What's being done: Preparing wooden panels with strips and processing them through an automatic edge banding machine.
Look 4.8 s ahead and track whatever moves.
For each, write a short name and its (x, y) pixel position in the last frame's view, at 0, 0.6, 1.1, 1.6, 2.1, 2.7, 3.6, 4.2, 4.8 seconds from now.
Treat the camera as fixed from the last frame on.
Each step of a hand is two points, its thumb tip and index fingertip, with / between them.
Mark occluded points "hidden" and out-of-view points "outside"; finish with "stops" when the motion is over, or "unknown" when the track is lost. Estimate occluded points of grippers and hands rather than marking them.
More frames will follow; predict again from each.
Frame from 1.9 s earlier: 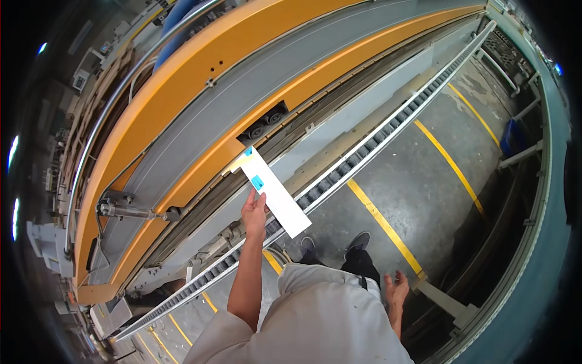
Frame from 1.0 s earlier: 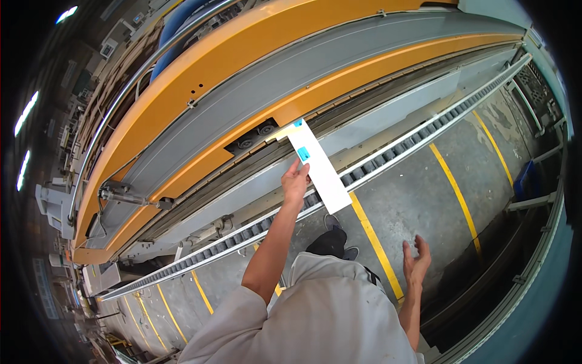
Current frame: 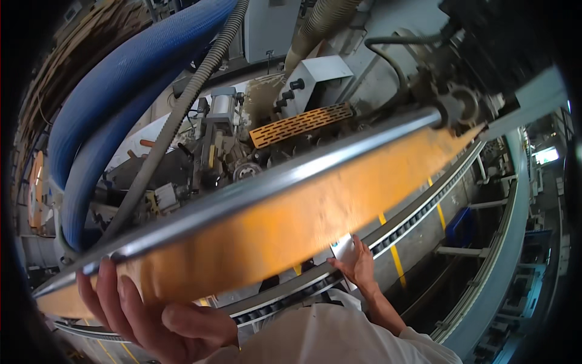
bundle of white panels with blue labels: (344, 250) hidden hidden hidden (365, 120) stops
left hand: (161, 318)/(119, 270) (162, 271)/(123, 216) (164, 250)/(133, 213) (154, 259)/(123, 206) (143, 311)/(127, 293) (403, 282)/(402, 273) (391, 238)/(382, 237) (418, 220)/(412, 224) (440, 205)/(434, 207)
right hand: (332, 262)/(357, 238) (381, 240)/(394, 224) (400, 215)/(413, 199) (414, 204)/(431, 193) (358, 318)/(371, 319) (365, 320)/(362, 322) (420, 289)/(417, 290) (443, 266)/(442, 267) (468, 236)/(467, 236)

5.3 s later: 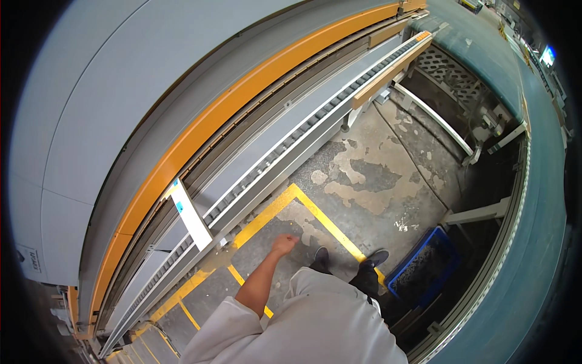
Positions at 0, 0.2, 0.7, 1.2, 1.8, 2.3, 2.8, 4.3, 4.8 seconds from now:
left hand: (299, 240)/(294, 243) (299, 235)/(294, 239) (351, 229)/(345, 232) (369, 208)/(363, 214) (370, 161)/(367, 169) (409, 150)/(404, 155) (405, 160)/(401, 166) (414, 137)/(410, 144) (415, 134)/(413, 142)
right hand: (378, 318)/(377, 318) (397, 298)/(395, 300) (434, 259)/(431, 262) (439, 239)/(436, 240) (456, 194)/(454, 197) (477, 149)/(475, 152) (465, 102)/(464, 103) (447, 60)/(446, 59) (446, 60)/(445, 58)

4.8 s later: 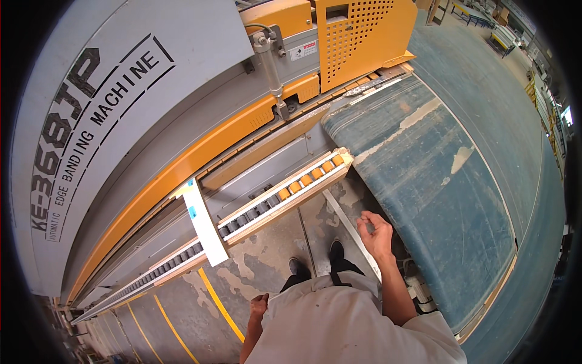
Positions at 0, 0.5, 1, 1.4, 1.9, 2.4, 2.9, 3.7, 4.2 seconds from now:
bundle of white panels with blue labels: (201, 218) (201, 218) (201, 218) (201, 218) (201, 218) (364, 108) (389, 87) (435, 71) (456, 102)
left hand: (268, 293)/(267, 296) (269, 293)/(268, 295) (270, 293)/(269, 295) (270, 292)/(268, 293) (269, 291)/(267, 292) (274, 294)/(273, 295) (278, 302)/(276, 304) (275, 301)/(272, 304) (298, 218)/(295, 221)
right hand: (361, 222)/(365, 213) (360, 221)/(364, 214) (360, 218)/(365, 211) (367, 210)/(373, 201) (369, 177)/(379, 167) (350, 146)/(369, 130) (375, 127)/(390, 117) (417, 114)/(430, 112) (441, 178)/(455, 164)

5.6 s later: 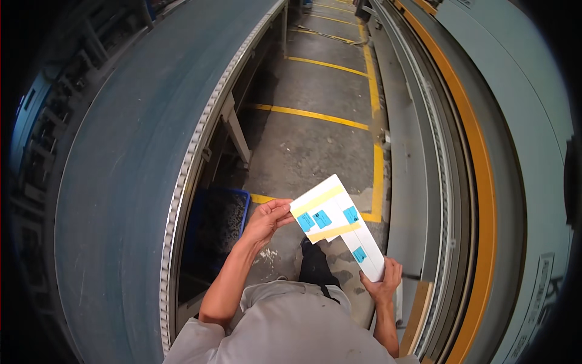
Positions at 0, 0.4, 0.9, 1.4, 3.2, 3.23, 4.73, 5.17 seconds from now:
bundle of white panels with blue labels: (342, 221) (329, 123) (315, 50) (327, 17) outside outside outside outside
strip of yellow masking tape: (334, 232) (324, 131) (313, 53) (324, 18) outside outside outside outside
strip of yellow masking tape: (317, 201) (305, 105) (297, 38) (312, 7) outside outside outside outside
left hand: (288, 206)/(294, 202) (286, 114)/(283, 111) (279, 40)/(281, 39) (308, 8)/(309, 10) outside outside outside outside
right hand: (364, 274)/(384, 258) (362, 173)/(373, 153) (346, 78)/(351, 70) (350, 33)/(356, 27) outside outside outside outside

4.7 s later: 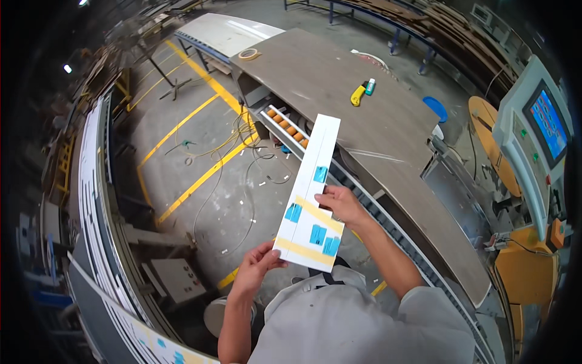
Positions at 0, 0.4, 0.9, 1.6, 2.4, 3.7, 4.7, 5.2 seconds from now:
bundle of white panels with blue labels: (311, 202) (312, 126) (322, 93) stops
strip of yellow masking tape: (319, 215) (319, 136) (326, 102) (321, 103) (325, 104) (340, 116) (307, 128) (307, 128)
strip of yellow masking tape: (305, 252) (308, 150) (318, 108) (318, 108) (318, 108) (318, 108) (317, 106) (334, 119)
left hand: (277, 255)/(284, 247) (285, 147)/(291, 149) (299, 114)/(299, 117) (321, 111)/(316, 88) (321, 110)/(318, 86) (314, 108)/(344, 111) (333, 106)/(344, 103) (336, 108)/(347, 108)
right hand: (315, 198)/(310, 197) (316, 119)/(314, 126) (337, 99)/(339, 101) (321, 96)/(320, 94) (328, 98)/(329, 97) (343, 117)/(345, 117) (315, 111)/(315, 111) (309, 119)/(311, 116)

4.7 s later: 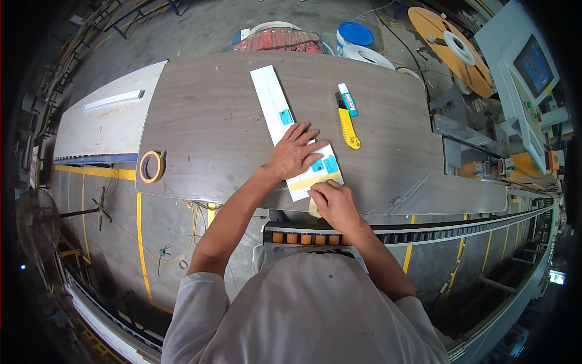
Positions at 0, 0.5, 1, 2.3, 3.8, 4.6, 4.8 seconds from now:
strip of yellow masking tape: (314, 209) (314, 209) (314, 209) (314, 209) (338, 212) hidden hidden
strip of yellow masking tape: (311, 182) (336, 178) (330, 181) (428, 192) (346, 210) hidden hidden
left hand: (319, 157)/(326, 143) (323, 157)/(334, 146) (325, 157)/(335, 147) (320, 160)/(326, 145) (334, 230)/(345, 218) (310, 181)/(308, 172) (309, 163)/(307, 152)
right hand: (315, 192)/(314, 190) (306, 195)/(303, 189) (307, 201)/(304, 194) (417, 199)/(413, 201) (344, 218)/(342, 213) (388, 245)/(389, 250) (410, 264)/(408, 262)

